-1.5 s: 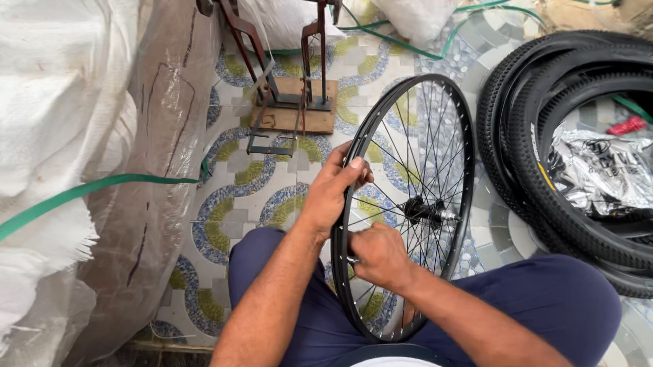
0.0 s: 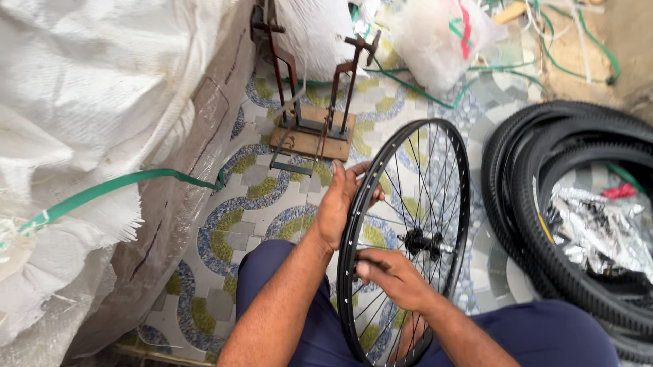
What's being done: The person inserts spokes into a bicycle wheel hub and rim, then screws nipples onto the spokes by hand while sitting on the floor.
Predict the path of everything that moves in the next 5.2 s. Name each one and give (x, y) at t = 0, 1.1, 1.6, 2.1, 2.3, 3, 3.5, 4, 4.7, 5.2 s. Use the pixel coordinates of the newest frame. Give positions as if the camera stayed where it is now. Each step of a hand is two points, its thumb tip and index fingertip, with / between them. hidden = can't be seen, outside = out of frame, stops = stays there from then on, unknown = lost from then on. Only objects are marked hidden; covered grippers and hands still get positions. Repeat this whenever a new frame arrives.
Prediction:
black spoked bicycle wheel: (406, 243) (404, 234) (419, 233) (418, 229) (419, 221) (422, 211) (425, 210) (421, 212) (428, 201) (411, 228)
small round metal spoke wrench: (358, 267) hidden hidden (360, 267) (358, 269) (361, 261) (363, 260) (354, 269) (360, 251) (355, 272)
left hand: (331, 164)/(376, 167) (325, 161)/(375, 159) (334, 159)/(378, 163) (331, 161)/(370, 167) (332, 158)/(377, 165) (333, 157)/(376, 163) (338, 154)/(381, 159) (337, 155)/(381, 161) (340, 146)/(384, 153) (369, 170)/(372, 154)
right hand: (359, 270)/(350, 264) (356, 273)/(360, 264) (352, 274)/(360, 270) (359, 284)/(358, 267) (362, 275)/(362, 263) (358, 275)/(358, 256) (370, 270)/(354, 250) (356, 281)/(358, 268) (362, 267)/(366, 247) (360, 277)/(355, 267)

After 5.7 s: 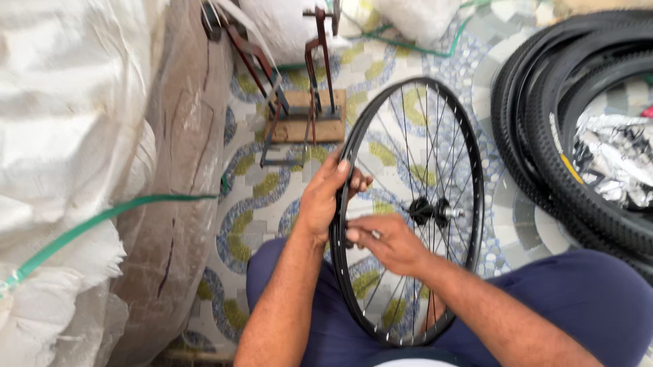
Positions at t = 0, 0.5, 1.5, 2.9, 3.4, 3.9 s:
black spoked bicycle wheel: (408, 211) (409, 217) (412, 208) (415, 204) stops
small round metal spoke wrench: (352, 233) (353, 240) (360, 243) (368, 245) (368, 239) (369, 235)
left hand: (344, 163)/(355, 144) (341, 165)/(348, 148) (358, 170)/(358, 148) (367, 169)/(366, 145) stops
right hand: (350, 236)/(345, 229) (359, 254)/(361, 243) (363, 251)/(360, 239) (366, 251)/(373, 239) (374, 258)/(370, 241) (376, 250)/(377, 240)

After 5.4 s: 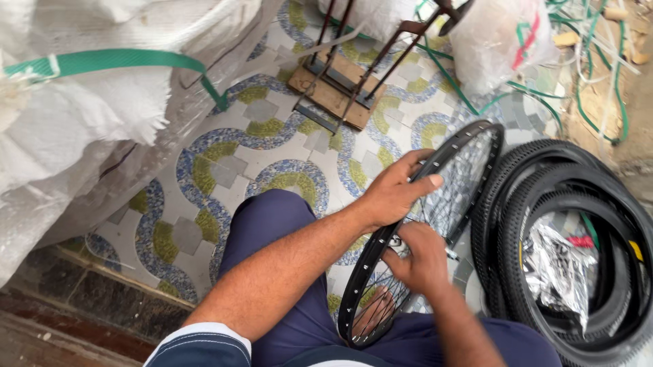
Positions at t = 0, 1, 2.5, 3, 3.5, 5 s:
black spoked bicycle wheel: (420, 232) (431, 232) (435, 233) (427, 234) (424, 215) (414, 224)
small round metal spoke wrench: hidden (381, 249) hidden (386, 247) (383, 244) (351, 246)
left hand: (439, 181)/(437, 154) (423, 184)/(422, 161) (446, 187)/(436, 169) (434, 179)/(428, 164) (407, 170)/(399, 135) (392, 152)/(386, 139)
right hand: (383, 251)/(392, 235) (379, 259)/(386, 247) (383, 265)/(392, 245) (381, 252)/(383, 240) (377, 260)/(386, 246) (350, 254)/(355, 242)

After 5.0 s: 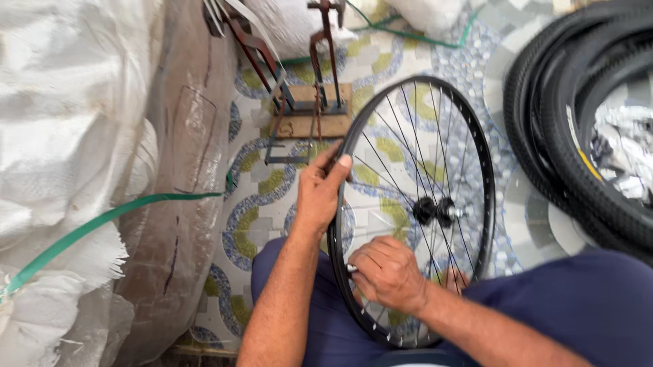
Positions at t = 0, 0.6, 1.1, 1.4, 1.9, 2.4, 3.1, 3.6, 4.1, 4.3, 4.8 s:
black spoked bicycle wheel: (412, 212) (414, 205) (409, 191) (411, 189) (413, 192) (413, 190) (419, 187) (402, 212) (404, 207) (404, 200) (403, 194)
small round metal spoke wrench: (352, 268) (357, 263) (356, 258) (357, 254) (360, 259) (360, 256) (359, 244) (365, 239) (339, 260) (341, 259) (347, 255)
left hand: (347, 159)/(345, 144) (355, 155)/(350, 135) (352, 150)/(347, 134) (355, 148)/(351, 129) (358, 147)/(355, 131) (357, 152)/(352, 135) (355, 194)/(343, 183) (325, 167)/(326, 160) (329, 159)/(331, 154) (334, 159)/(335, 153) (337, 155)/(339, 147)
right hand: (355, 275)/(353, 262) (359, 277)/(349, 263) (361, 270)/(364, 256) (360, 261)/(351, 256) (367, 270)/(373, 258) (362, 269)/(356, 258) (362, 259)/(363, 249) (365, 254)/(364, 241) (335, 258)/(339, 254) (342, 272)/(345, 259) (350, 271)/(348, 249)

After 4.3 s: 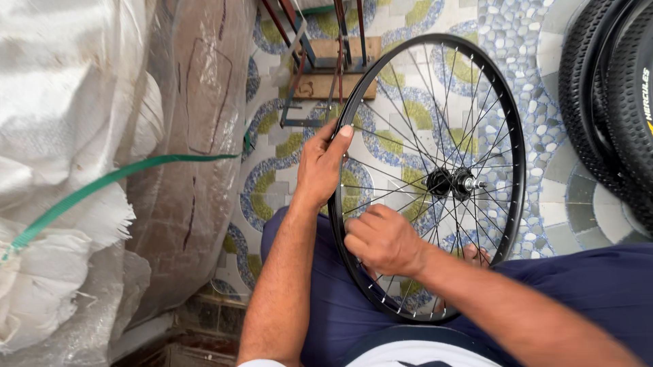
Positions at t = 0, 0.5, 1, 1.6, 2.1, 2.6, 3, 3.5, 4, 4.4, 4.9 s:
black spoked bicycle wheel: (428, 179) (427, 173) (429, 169) (424, 171) (431, 174) (434, 180) (436, 173) (432, 167) (448, 193) (439, 171) (442, 187)
small round metal spoke wrench: (355, 239) (361, 235) (358, 241) (360, 235) (361, 244) (367, 246) (368, 240) (369, 232) (372, 238) (365, 217) (369, 222)
left hand: (349, 131)/(351, 124) (354, 127)/(356, 117) (357, 125)/(360, 112) (358, 128)/(361, 125) (361, 131)/(361, 124) (363, 133)/(363, 124) (363, 130)/(364, 121) (363, 127)/(364, 118) (366, 137)/(358, 128) (360, 117)/(362, 110) (364, 135)/(364, 129)
right hand: (355, 253)/(359, 240) (364, 252)/(363, 229) (361, 238)/(362, 225) (367, 256)/(367, 238) (363, 246)/(360, 235) (372, 258)/(380, 238) (368, 251)/(375, 241) (370, 249)/(371, 236) (377, 253)/(374, 237) (372, 229)/(375, 216) (366, 235)/(366, 222)

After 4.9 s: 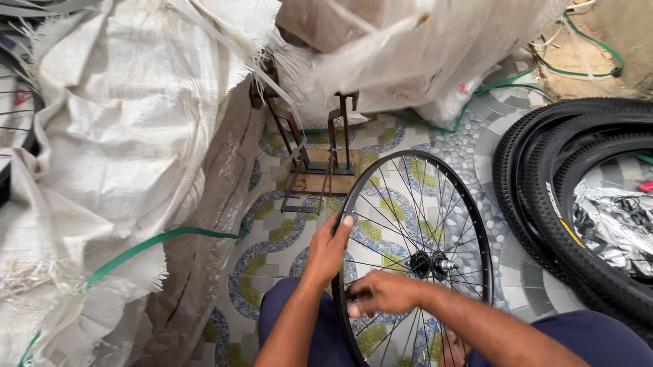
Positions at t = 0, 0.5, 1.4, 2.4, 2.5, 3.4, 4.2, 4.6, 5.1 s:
black spoked bicycle wheel: (413, 269) (407, 269) (406, 265) (408, 282) (408, 278) (409, 275) (412, 281) (411, 311) (421, 308)
small round metal spoke wrench: (354, 303) (359, 290) (357, 331) (360, 339) (356, 339) (361, 340) (369, 287) hidden hidden
left hand: (350, 225)/(350, 221) (347, 247)/(332, 228) (347, 222)/(342, 210) (346, 225)/(342, 212) (346, 223)/(343, 210) (351, 225)/(349, 212) (366, 228)/(363, 211) (427, 229)/(417, 204) (464, 225)/(438, 197)
right hand: (352, 314)/(351, 304) (362, 298)/(360, 295) (359, 339)/(357, 326) outside/(361, 349) (358, 349)/(361, 335) (366, 350)/(360, 329) (365, 286)/(362, 282) (420, 280)/(412, 268) (407, 301)/(424, 287)

